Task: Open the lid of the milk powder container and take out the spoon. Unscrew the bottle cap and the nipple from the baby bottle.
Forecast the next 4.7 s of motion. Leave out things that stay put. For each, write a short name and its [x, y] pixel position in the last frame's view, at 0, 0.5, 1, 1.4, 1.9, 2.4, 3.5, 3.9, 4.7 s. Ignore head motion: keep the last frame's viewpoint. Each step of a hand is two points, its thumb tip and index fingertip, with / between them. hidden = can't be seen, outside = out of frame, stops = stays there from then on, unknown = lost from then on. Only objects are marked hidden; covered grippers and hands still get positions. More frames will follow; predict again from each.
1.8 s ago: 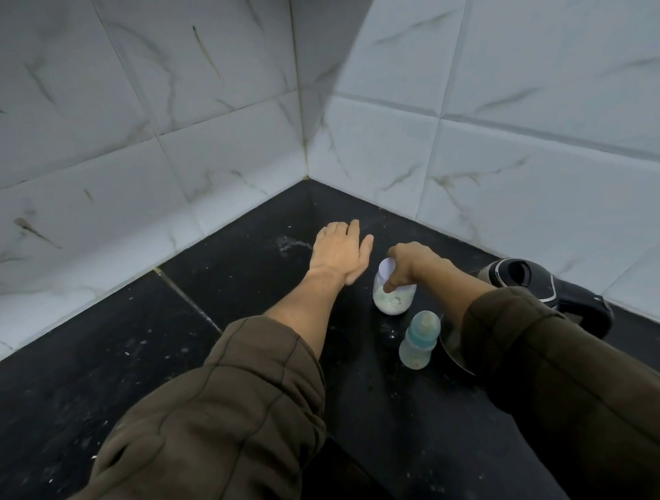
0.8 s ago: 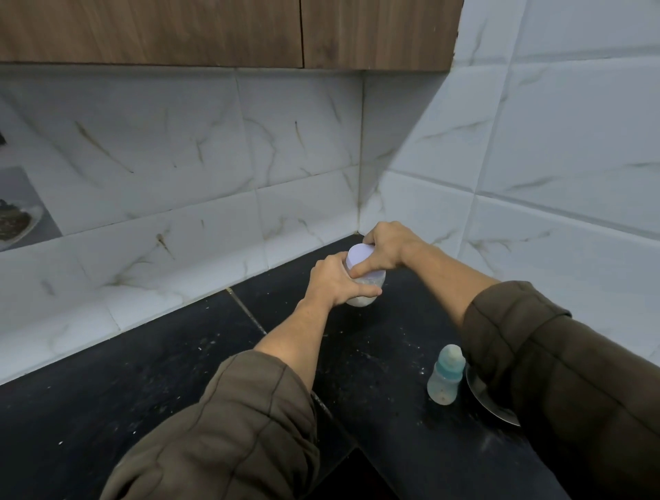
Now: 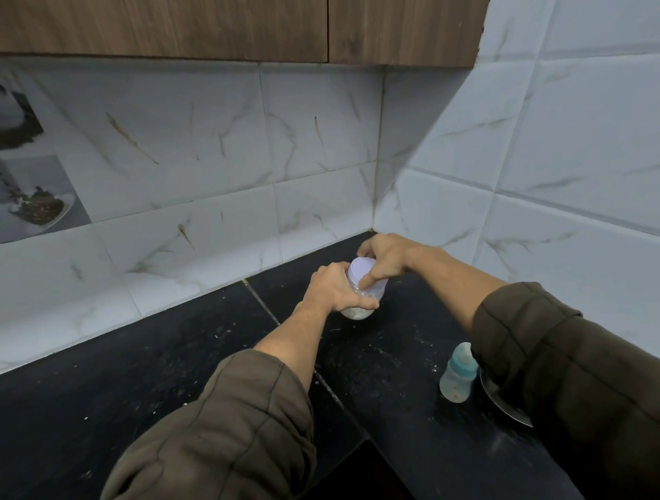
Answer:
clear milk powder jar: [361, 297] [336, 301] [307, 301] [266, 289] [254, 297] [290, 297] [364, 355] [371, 355] [371, 355]
lavender jar lid: [363, 271] [339, 274] [311, 273] [308, 297] [306, 343] [316, 346] stops
baby bottle body: [456, 385] [456, 385] [456, 385] [456, 385] [456, 385] [456, 385] [456, 385] [456, 385] [450, 372]
clear dome bottle cap: [465, 355] [465, 355] [465, 355] [465, 355] [465, 355] [465, 355] [465, 355] [465, 355] [467, 341]
nipple with teal ring: [462, 366] [462, 366] [462, 366] [462, 366] [462, 366] [462, 366] [462, 366] [462, 366] [456, 351]
left hand: [376, 303]/[355, 278] [353, 304]/[330, 278] [325, 305]/[303, 281] [288, 296]/[260, 281] [276, 308]/[250, 290] [311, 310]/[288, 289] [388, 362]/[339, 316] [443, 345]/[399, 285] [469, 374]/[452, 351]
right hand: [363, 287]/[362, 258] [346, 294]/[330, 261] [329, 291]/[300, 264] [315, 314]/[311, 284] [316, 358]/[309, 333] [325, 304]/[326, 284] [398, 322]/[388, 319] [444, 344]/[440, 329] [468, 351]/[466, 342]

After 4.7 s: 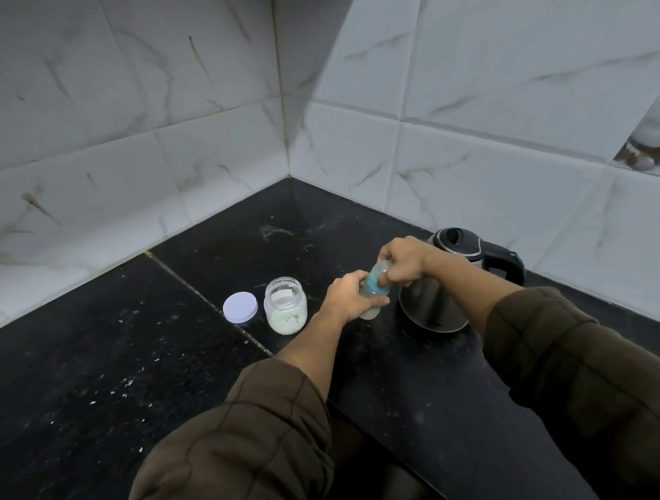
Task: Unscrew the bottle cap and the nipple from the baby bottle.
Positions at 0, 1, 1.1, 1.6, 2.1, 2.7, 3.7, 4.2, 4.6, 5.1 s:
baby bottle body: [370, 303] [366, 283] [366, 281] [358, 283] [360, 288] [359, 293] [360, 273] [361, 277] [355, 270] [351, 270]
clear dome bottle cap: [383, 271] [378, 252] [379, 249] [381, 235] [394, 331] [398, 355] stops
nipple with teal ring: [375, 282] [372, 262] [373, 259] [366, 257] [364, 262] [364, 268] [364, 248] [365, 254] [363, 247] [356, 247]
left hand: [388, 301]/[372, 283] [383, 277]/[373, 267] [383, 275]/[375, 264] [373, 274]/[360, 258] [375, 278]/[358, 262] [376, 285]/[355, 266] [378, 274]/[365, 262] [378, 280]/[366, 266] [373, 270]/[361, 253] [368, 269]/[355, 251]
right hand: [384, 280]/[383, 273] [384, 268]/[369, 252] [377, 269]/[370, 245] [382, 253]/[376, 232] [400, 348]/[392, 325] [393, 366]/[388, 336] [352, 256]/[370, 246] [367, 269]/[360, 252] [349, 252]/[366, 237] [344, 250]/[358, 237]

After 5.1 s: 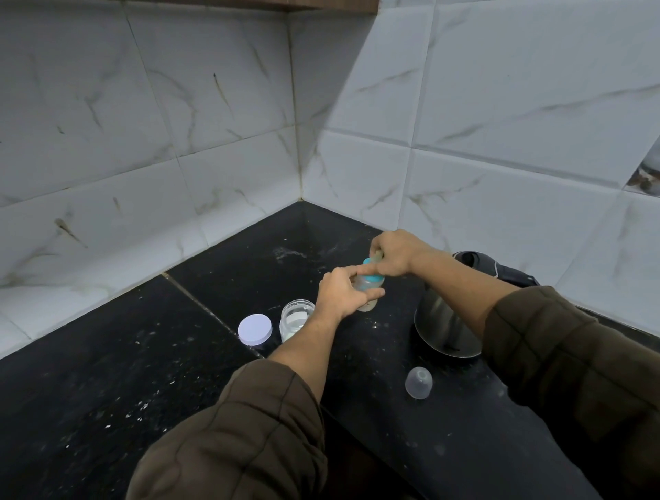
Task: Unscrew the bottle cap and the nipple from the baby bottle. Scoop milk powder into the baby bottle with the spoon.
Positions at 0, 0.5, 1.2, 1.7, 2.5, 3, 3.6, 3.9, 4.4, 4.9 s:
clear milk powder jar: [297, 321] [297, 321] [297, 321] [297, 321] [297, 321] [297, 321] [297, 321] [297, 321] [299, 329] [291, 286]
baby bottle body: [367, 293] [366, 292] [367, 294] [363, 295] [368, 314] [366, 318] [361, 325] stops
nipple with teal ring: [372, 270] [371, 270] [370, 269] [375, 260] [399, 359] [400, 361] stops
left hand: [384, 292]/[370, 274] [383, 293]/[367, 276] [384, 295]/[369, 277] [378, 299]/[360, 286] [383, 317]/[364, 309] [383, 324]/[362, 313] [372, 272]/[350, 263] [309, 270]/[297, 246] [311, 349]/[293, 309] [309, 304]/[288, 270]
right hand: [360, 273]/[373, 260] [365, 276]/[374, 263] [366, 280]/[366, 252] [376, 273]/[373, 251] [404, 373]/[406, 353] [401, 373]/[404, 348] [388, 296]/[391, 290] [338, 273]/[332, 273] [315, 319]/[305, 320] [313, 317]/[308, 307]

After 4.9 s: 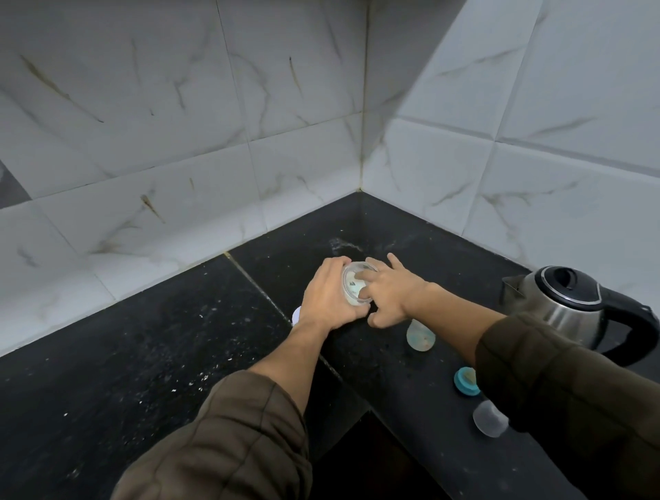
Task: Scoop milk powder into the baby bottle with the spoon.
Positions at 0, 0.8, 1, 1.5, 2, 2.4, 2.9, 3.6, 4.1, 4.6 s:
clear milk powder jar: [358, 286] [356, 283] [358, 285] [362, 284] [356, 278] [356, 277] [359, 281] [361, 285] [356, 314] [354, 321]
small pale measuring spoon: hidden hidden hidden hidden [360, 275] [359, 273] [360, 277] [364, 282] [370, 289] [385, 279]
left hand: [370, 304]/[350, 265] [368, 304]/[349, 262] [371, 305]/[353, 262] [373, 306]/[359, 263] [368, 300]/[344, 263] [372, 300]/[345, 264] [374, 305]/[348, 268] [376, 310]/[351, 275] [371, 326]/[344, 299] [373, 332]/[326, 292]
right hand: [372, 318]/[366, 306] [374, 280]/[369, 283] [379, 280]/[376, 284] [375, 285]/[377, 288] [383, 268]/[374, 276] [378, 267]/[371, 268] [379, 273]/[372, 271] [382, 277]/[376, 274] [392, 297]/[388, 296] [407, 285]/[404, 286]

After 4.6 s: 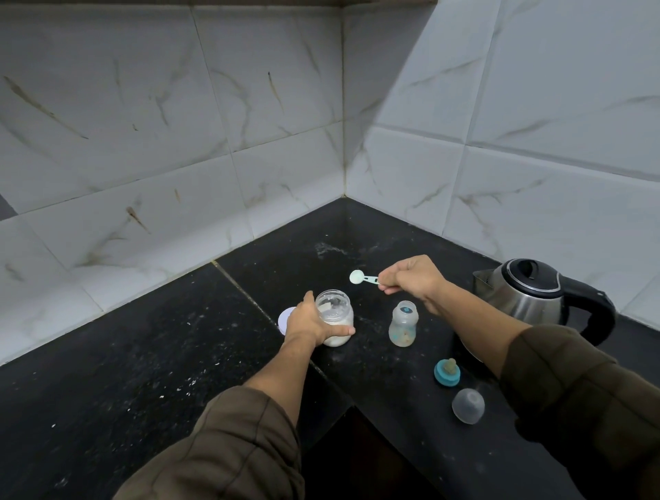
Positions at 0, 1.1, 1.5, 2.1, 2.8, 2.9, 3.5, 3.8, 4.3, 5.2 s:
baby bottle body: [403, 324] [410, 324] [408, 305] [408, 294] [401, 326] [401, 333] [396, 337] stops
small pale measuring spoon: [363, 277] [422, 299] [421, 288] [419, 275] [419, 281] [420, 285] [414, 252] [361, 271] [334, 313] hidden
left hand: [355, 329]/[309, 293] [419, 337]/[403, 314] [418, 315]/[404, 296] [421, 302]/[403, 278] [415, 342]/[399, 319] [413, 348]/[399, 324] [401, 273]/[369, 263] [327, 235]/[316, 231] [309, 251]/[295, 244] [332, 246]/[317, 237]
right hand: [384, 283]/[381, 283] [446, 307]/[440, 307] [439, 290]/[438, 294] [450, 291]/[447, 287] [445, 292]/[437, 295] [444, 295]/[437, 297] [435, 261]/[429, 261] [378, 271]/[370, 273] [334, 297]/[335, 296] [351, 272]/[352, 280]

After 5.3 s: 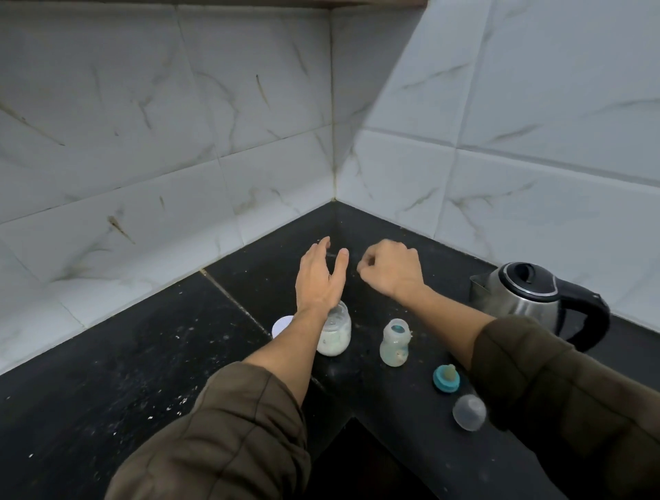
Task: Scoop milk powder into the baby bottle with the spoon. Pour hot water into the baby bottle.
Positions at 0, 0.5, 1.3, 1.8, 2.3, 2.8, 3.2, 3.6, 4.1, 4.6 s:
baby bottle body: [395, 343] [395, 343] [395, 343] [395, 343] [399, 343] [413, 311] [414, 301] [409, 299] stops
steel electric kettle: [516, 307] [516, 307] [523, 328] [510, 314] [500, 312] [507, 306] [510, 306] [502, 301] [495, 294] [494, 289]
left hand: [342, 251]/[327, 239] [474, 278]/[453, 266] [476, 277]/[462, 267] [433, 286]/[393, 277] [412, 358]/[391, 331] [426, 316]/[403, 298] [424, 306]/[408, 286] [417, 310]/[406, 290] stops
right hand: [365, 262]/[363, 270] [533, 262]/[532, 257] [563, 280]/[591, 320] [542, 257]/[577, 296] [523, 251]/[555, 285] [518, 241]/[551, 274] [498, 237]/[549, 258] [473, 236]/[520, 251] [458, 235]/[502, 245] [451, 235]/[496, 241]

